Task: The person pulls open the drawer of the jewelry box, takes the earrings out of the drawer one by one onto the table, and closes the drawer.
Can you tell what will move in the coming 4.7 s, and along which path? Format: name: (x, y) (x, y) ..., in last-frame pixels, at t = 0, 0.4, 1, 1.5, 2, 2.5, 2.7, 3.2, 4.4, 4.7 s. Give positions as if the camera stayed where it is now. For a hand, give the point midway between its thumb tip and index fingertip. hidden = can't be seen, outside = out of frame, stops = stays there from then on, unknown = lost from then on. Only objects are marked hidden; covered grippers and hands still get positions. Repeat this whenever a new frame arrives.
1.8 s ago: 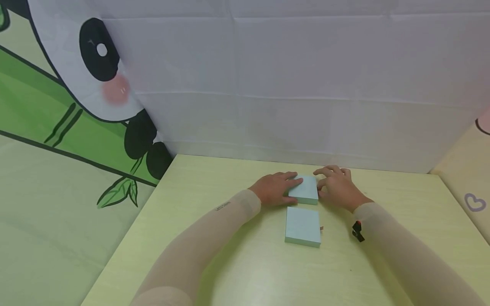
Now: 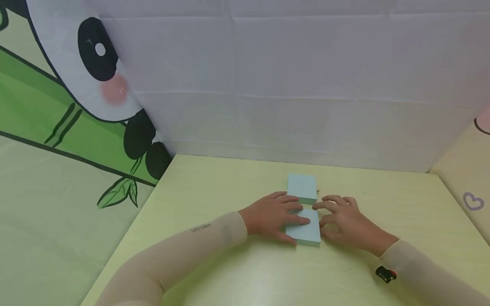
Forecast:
jewelry box drawer with black lining: (319, 227) (319, 225) (322, 223) (326, 224) (333, 225) (337, 225) stops
right hand: (313, 230) (314, 228) (318, 226) (327, 227) (340, 229) (346, 229) (345, 228) (341, 220) (329, 231) (330, 231)

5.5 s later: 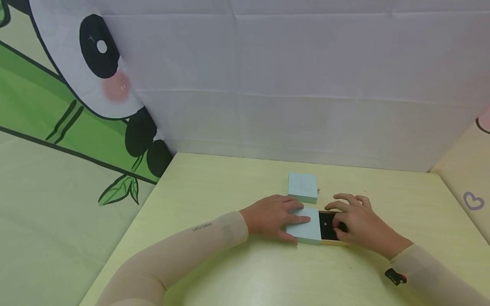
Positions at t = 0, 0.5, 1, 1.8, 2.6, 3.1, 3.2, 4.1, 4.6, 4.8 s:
small silver earring: (335, 228) (337, 227) (346, 216) (358, 218) (361, 215) hidden hidden hidden hidden hidden
right hand: (329, 231) (331, 229) (340, 218) (352, 221) (354, 218) (354, 216) (351, 214) (322, 222) stops

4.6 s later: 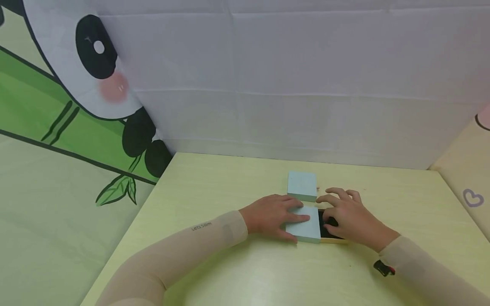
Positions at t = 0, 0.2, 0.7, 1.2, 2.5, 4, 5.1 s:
small silver earring: (325, 223) (324, 223) (322, 222) (330, 217) (370, 219) hidden hidden
right hand: (317, 226) (317, 226) (317, 222) (324, 219) (363, 222) (341, 236) (339, 236)

